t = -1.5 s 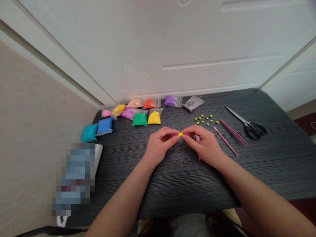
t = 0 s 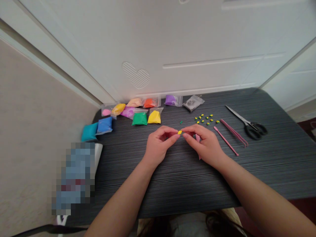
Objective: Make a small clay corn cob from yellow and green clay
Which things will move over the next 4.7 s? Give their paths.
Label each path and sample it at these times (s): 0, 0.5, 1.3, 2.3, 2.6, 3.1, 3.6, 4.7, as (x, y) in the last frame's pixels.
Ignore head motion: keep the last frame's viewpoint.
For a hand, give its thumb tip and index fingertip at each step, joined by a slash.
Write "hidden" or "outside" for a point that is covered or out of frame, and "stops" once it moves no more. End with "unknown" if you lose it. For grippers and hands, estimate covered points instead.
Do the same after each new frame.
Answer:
small yellow clay oval: (180, 132) (179, 132) (178, 131) (180, 133) (180, 133) (181, 133) (181, 133) (178, 146)
left hand: (179, 137)/(178, 133) (180, 137)/(178, 132) (179, 136)/(177, 131) (179, 137)/(179, 133) (179, 136)/(179, 132) (179, 136)/(179, 132) (179, 136)/(179, 133) (152, 122)/(155, 120)
right hand: (185, 137)/(181, 133) (186, 137)/(180, 132) (186, 138)/(178, 130) (185, 137)/(181, 135) (185, 137)/(182, 134) (185, 136)/(181, 134) (185, 137)/(181, 134) (182, 145)/(177, 145)

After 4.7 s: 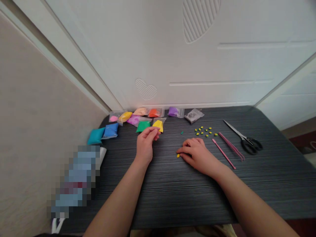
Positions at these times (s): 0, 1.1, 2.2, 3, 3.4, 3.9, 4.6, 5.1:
zip bag of green clay: (143, 125) (143, 125) (143, 125) (144, 125) (142, 123) (163, 131) (172, 138) (175, 137)
left hand: (157, 131)/(160, 129) (160, 133)/(160, 130) (149, 135)/(144, 127) (148, 129)/(140, 121) (145, 128)/(138, 120) (157, 134)/(156, 124) (166, 139)/(166, 130) (168, 138)/(165, 125)
right hand: (182, 154)/(177, 154) (185, 135)/(184, 136) (188, 139)/(183, 134) (184, 143)/(184, 139) (183, 144)/(187, 146) (184, 144)/(182, 143) (187, 141)/(183, 140) (187, 142)/(185, 142)

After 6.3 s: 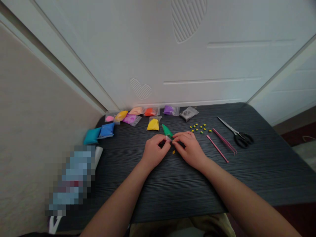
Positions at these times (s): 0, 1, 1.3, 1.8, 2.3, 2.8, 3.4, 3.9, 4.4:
zip bag of green clay: (167, 132) (168, 132) (168, 132) (168, 132) (171, 132) (173, 135) (169, 134) (172, 138) (171, 137)
left hand: (169, 141)/(170, 144) (172, 141)/(171, 146) (172, 141)/(172, 146) (174, 141)/(174, 144) (174, 142)/(175, 146) (175, 145)/(175, 150) (170, 142)/(167, 149) (176, 145)/(171, 128) (174, 144)/(170, 130)
right hand: (175, 143)/(173, 144) (176, 143)/(174, 143) (176, 142)/(173, 141) (177, 141)/(174, 142) (176, 142)/(175, 143) (177, 145)/(177, 147) (181, 138)/(180, 140) (182, 136)/(182, 136) (179, 140)/(177, 140)

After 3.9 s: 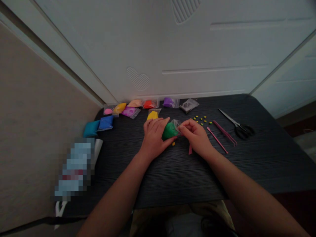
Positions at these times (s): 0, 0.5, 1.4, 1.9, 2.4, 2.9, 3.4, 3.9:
zip bag of green clay: (171, 129) (170, 128) (171, 132) (171, 132) (171, 131) (173, 133) (173, 133) (163, 125)
left hand: (175, 137)/(170, 120) (173, 136)/(169, 121) (170, 138)/(173, 124) (171, 138)/(173, 123) (171, 137)/(173, 123) (171, 137)/(176, 126) (171, 137)/(176, 125) (163, 130)/(162, 119)
right hand: (181, 127)/(181, 128) (178, 131)/(176, 131) (178, 133)/(173, 130) (179, 133)/(172, 128) (179, 133)/(175, 129) (177, 133)/(174, 132) (177, 133)/(174, 132) (189, 121)/(185, 121)

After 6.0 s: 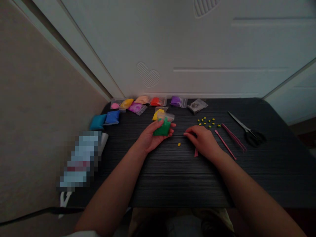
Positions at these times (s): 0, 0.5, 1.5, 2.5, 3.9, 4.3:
zip bag of green clay: (163, 125) (163, 125) (176, 131) (177, 129) (181, 133) (181, 134)
left hand: (163, 121)/(170, 121) (164, 122)/(169, 121) (177, 138)/(180, 121) (180, 136)/(177, 118) (176, 133)/(177, 131) (176, 134)/(178, 133)
right hand: (185, 135)/(185, 135) (188, 135)/(184, 135) (183, 137)/(177, 128) (189, 131)/(186, 130) (191, 132)/(189, 131) (187, 135)/(186, 135)

